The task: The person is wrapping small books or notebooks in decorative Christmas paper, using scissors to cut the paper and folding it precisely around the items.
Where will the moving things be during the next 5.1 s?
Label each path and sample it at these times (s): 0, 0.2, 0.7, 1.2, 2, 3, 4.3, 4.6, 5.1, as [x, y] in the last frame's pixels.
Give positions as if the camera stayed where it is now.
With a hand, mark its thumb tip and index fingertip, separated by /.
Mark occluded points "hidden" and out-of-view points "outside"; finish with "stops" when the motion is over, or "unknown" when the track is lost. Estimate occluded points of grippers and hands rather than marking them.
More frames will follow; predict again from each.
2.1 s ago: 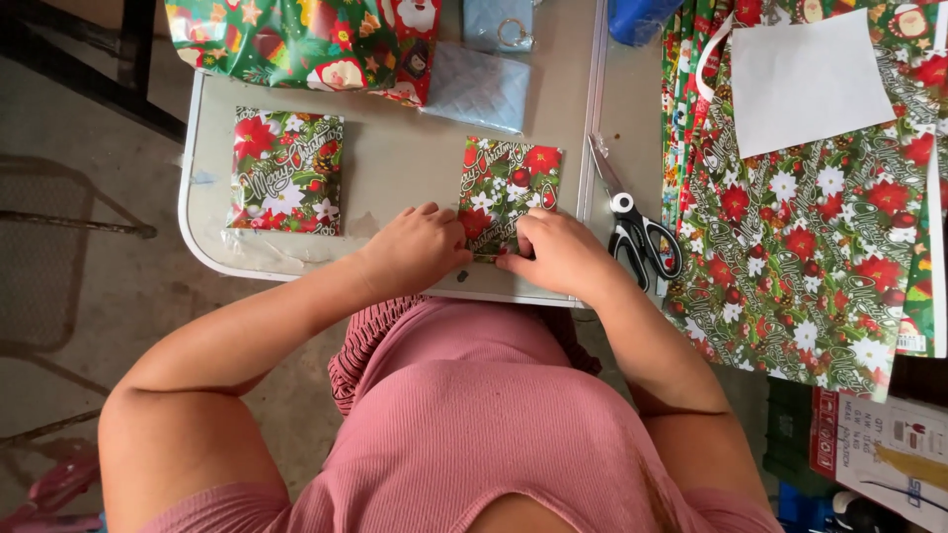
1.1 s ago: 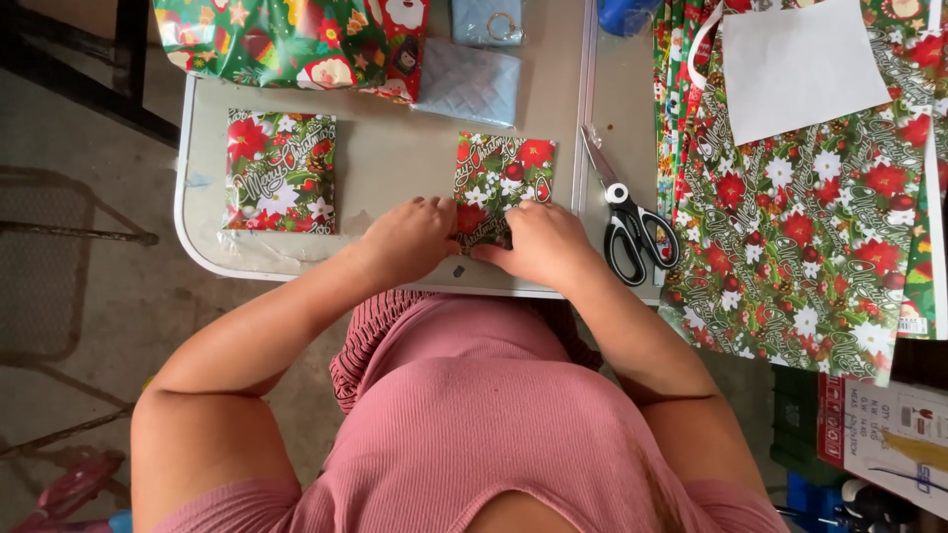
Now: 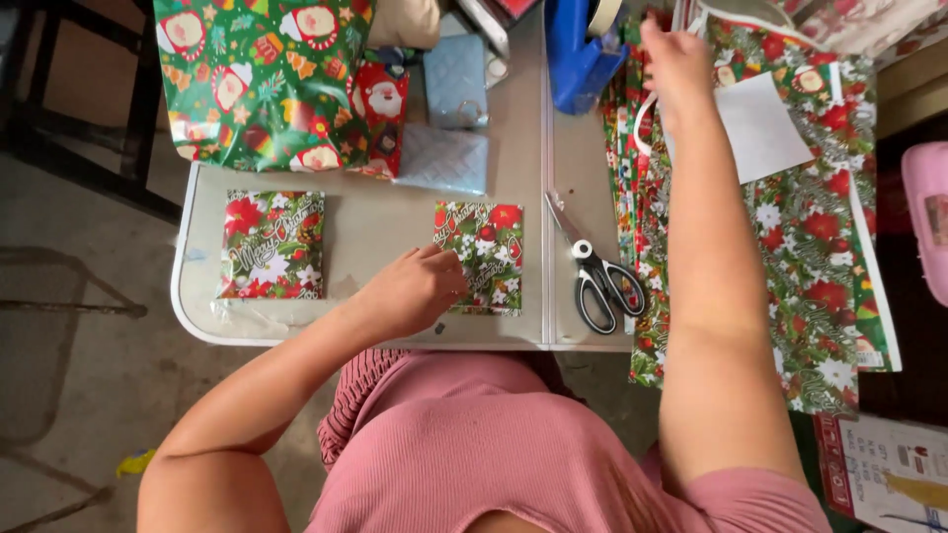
strip of clear tape: hidden hidden [616, 117] [602, 118] [505, 282] [477, 301] [482, 304] [486, 306] hidden
left hand: [459, 295]/[463, 296] [498, 253]/[500, 250] [588, 66]/[599, 46] [624, 67]/[630, 53] [461, 287]/[455, 276] [453, 308]/[447, 287] [452, 305]/[447, 278] [453, 308]/[445, 280] [451, 305]/[443, 270]
right hand: [640, 29]/[636, 47] [618, 18]/[619, 34] [617, 136]/[612, 135] [597, 136]/[588, 150] [539, 292]/[534, 293] [499, 308]/[492, 282] [502, 308]/[519, 279] [519, 312]/[533, 281] [477, 314]/[487, 282]

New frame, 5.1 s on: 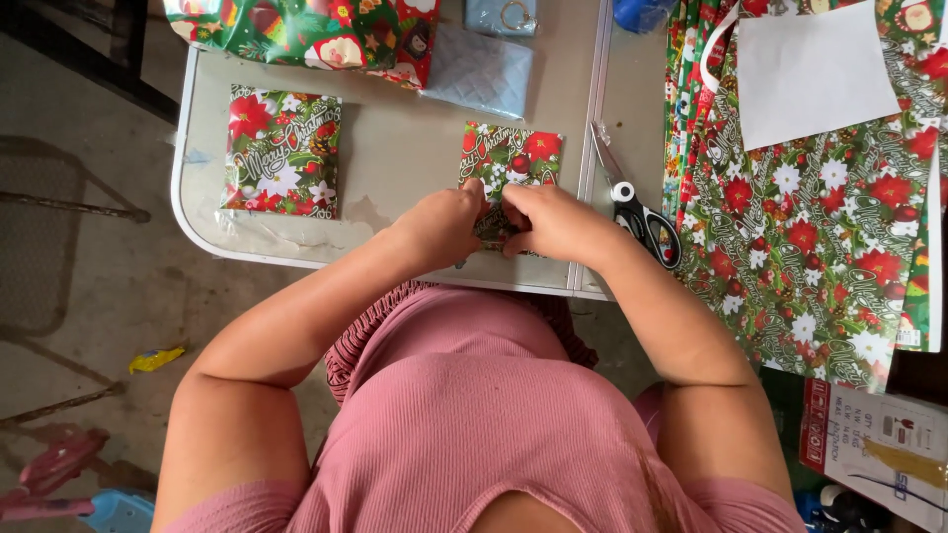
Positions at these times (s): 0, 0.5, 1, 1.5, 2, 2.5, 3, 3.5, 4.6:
poinsettia wrapping paper pouch: [508, 178] [510, 174] [511, 173] [508, 177] [508, 185] [511, 186] [511, 185] [517, 189] [558, 188]
left hand: [472, 243]/[468, 205] [488, 242]/[469, 198] [485, 240]/[467, 180] [437, 222]/[429, 181] [486, 291]/[496, 233] [485, 282]/[482, 217] [499, 176]/[478, 97] [467, 248]/[468, 161] [492, 242]/[492, 184]
right hand: [503, 257]/[517, 223] [488, 257]/[514, 216] [488, 257]/[514, 216] [489, 254]/[516, 218] [514, 248]/[543, 213] [542, 252]/[577, 219] [578, 209]/[590, 185] [552, 230]/[580, 161] [561, 220]/[595, 161]

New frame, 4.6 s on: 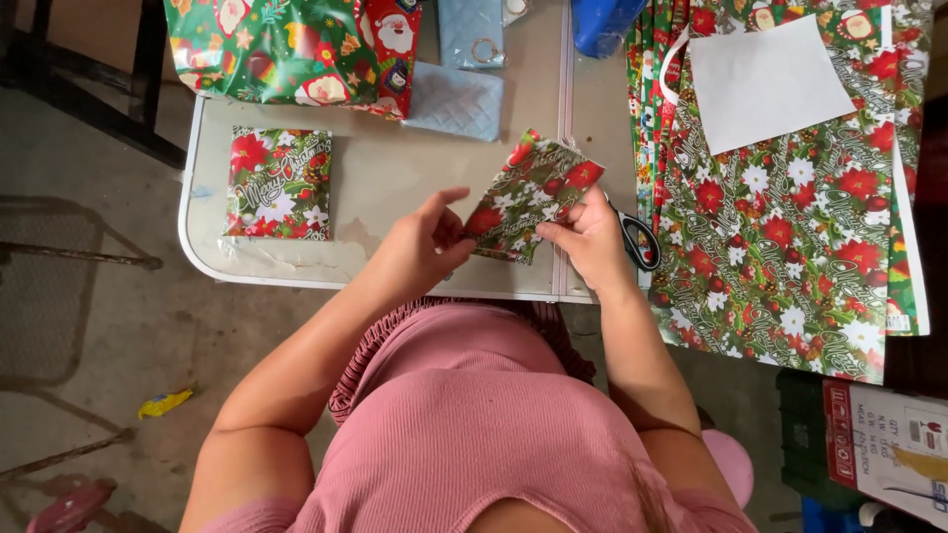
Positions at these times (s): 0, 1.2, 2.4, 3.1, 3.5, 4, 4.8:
poinsettia wrapping paper pouch: [530, 197] [498, 106] [524, 122] [522, 125] [516, 127] [508, 221] [506, 256]
black and white scissors: [624, 222] [635, 217] [592, 257] [588, 259] [645, 237] [650, 227] [562, 246]
left hand: [469, 248]/[465, 194] [477, 190]/[414, 106] [498, 213]/[507, 168] [494, 215]/[502, 170] [495, 210]/[445, 120] [483, 181]/[483, 176] [531, 196]/[528, 197]
right hand: [536, 227]/[563, 170] [610, 260]/[639, 220] [589, 343]/[577, 256] [579, 330]/[574, 257] [616, 297]/[624, 233] [615, 298]/[642, 219] [562, 295]/[549, 240]

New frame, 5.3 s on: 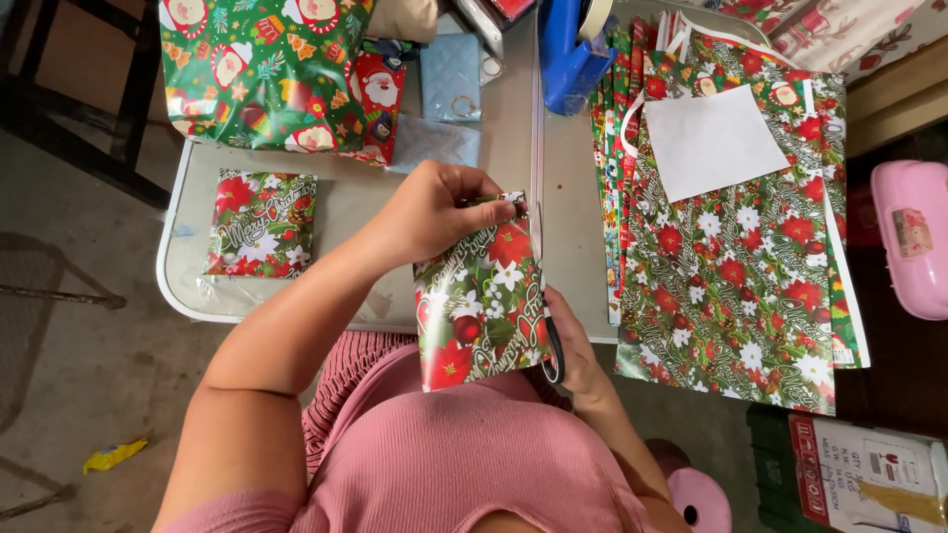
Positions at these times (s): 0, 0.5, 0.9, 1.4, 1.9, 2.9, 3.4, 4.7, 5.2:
poinsettia wrapping paper pouch: [480, 296] [484, 308] [482, 307] [473, 291] [464, 283] [464, 283] [464, 283] [483, 292] [461, 243]
black and white scissors: [542, 284] [539, 278] [534, 274] [557, 266] [551, 280] [563, 254] [559, 244] [529, 290] [529, 290]
left hand: [509, 213]/[506, 213] [511, 228]/[508, 226] [511, 228]/[508, 227] [492, 223]/[486, 221] [516, 238]/[512, 215] [61, 253]/[71, 263] [224, 293]/[227, 287] [461, 368]/[504, 232] [469, 304]/[478, 163]
right hand: [553, 336]/[532, 282] [551, 331]/[536, 274] [550, 327]/[540, 280] [547, 311]/[559, 263] [568, 323]/[572, 276] [565, 296]/[588, 259] [557, 288]/[584, 252] [520, 263]/[511, 254] [517, 171]/[500, 167]

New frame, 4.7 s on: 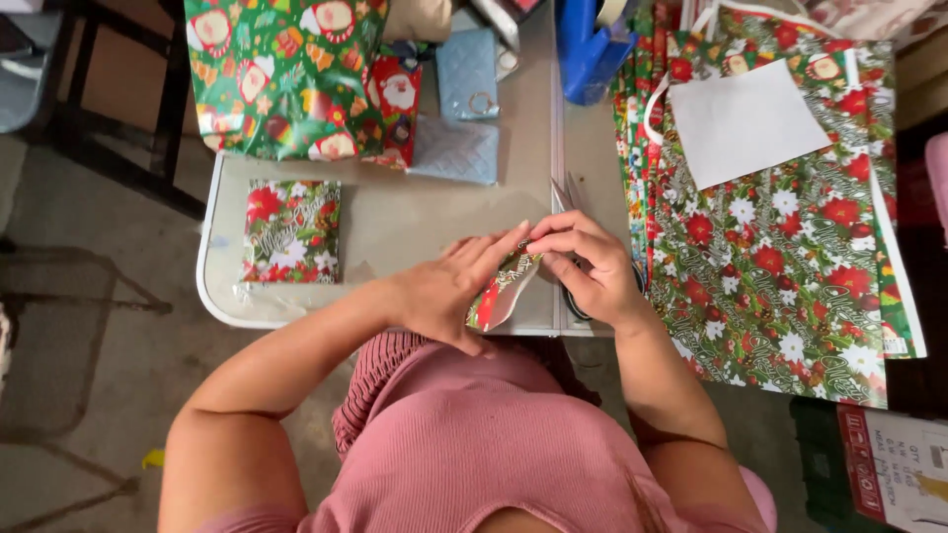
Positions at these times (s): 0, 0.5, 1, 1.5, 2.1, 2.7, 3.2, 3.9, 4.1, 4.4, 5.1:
poinsettia wrapping paper pouch: [504, 286] [481, 237] [454, 195] [484, 205] [479, 215] [479, 212] [525, 233] [513, 300] [511, 314] [519, 281] [521, 248]
light blue wallet with key ring: [467, 76] [467, 76] [460, 64] [566, 208] [553, 236] [521, 176] [537, 197] hidden hidden hidden hidden
left hand: [484, 362]/[522, 225] [490, 299]/[494, 157] [467, 265]/[459, 115] [489, 267]/[479, 144] [484, 266]/[496, 158] [518, 247]/[473, 133] [517, 224]/[511, 213] [526, 254]/[515, 243] [526, 261]/[515, 247] [530, 237]/[514, 213] [512, 229]/[500, 167]
right hand: [540, 256]/[530, 247] [534, 163]/[516, 159] [469, 86]/[484, 85] [599, 215]/[606, 192] [567, 227]/[560, 202] [521, 222]/[541, 170] [551, 234]/[603, 154] [556, 252]/[565, 253] [554, 258]/[566, 256] [552, 233]/[564, 234] [569, 224]/[568, 223]

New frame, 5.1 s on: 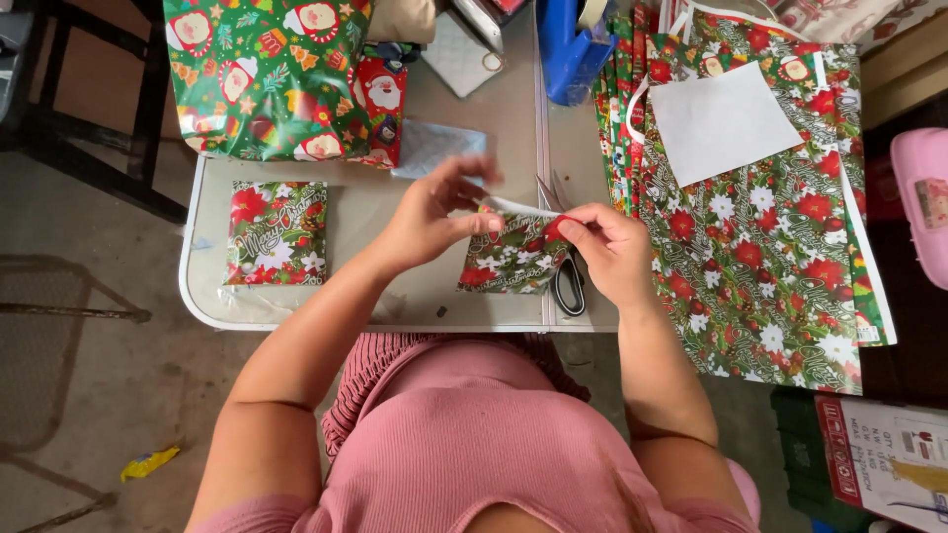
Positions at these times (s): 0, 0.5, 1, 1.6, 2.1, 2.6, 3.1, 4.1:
poinsettia wrapping paper pouch: [514, 249] [490, 245] [508, 246] [481, 223] [467, 222] [467, 219] [475, 222] [479, 215]
left hand: [505, 230]/[493, 170] [482, 179]/[488, 190] [472, 224]/[494, 189] [460, 277]/[460, 276] [472, 274]/[472, 269] [470, 276]/[473, 272] [459, 276]/[459, 277] [472, 273]/[482, 271]
right hand: [561, 224]/[560, 223] [560, 256]/[538, 275] [535, 240]/[546, 213] [512, 261]/[513, 264] [506, 259]/[508, 263] [494, 269]/[488, 264] [499, 272]/[498, 275] [506, 268]/[506, 270]

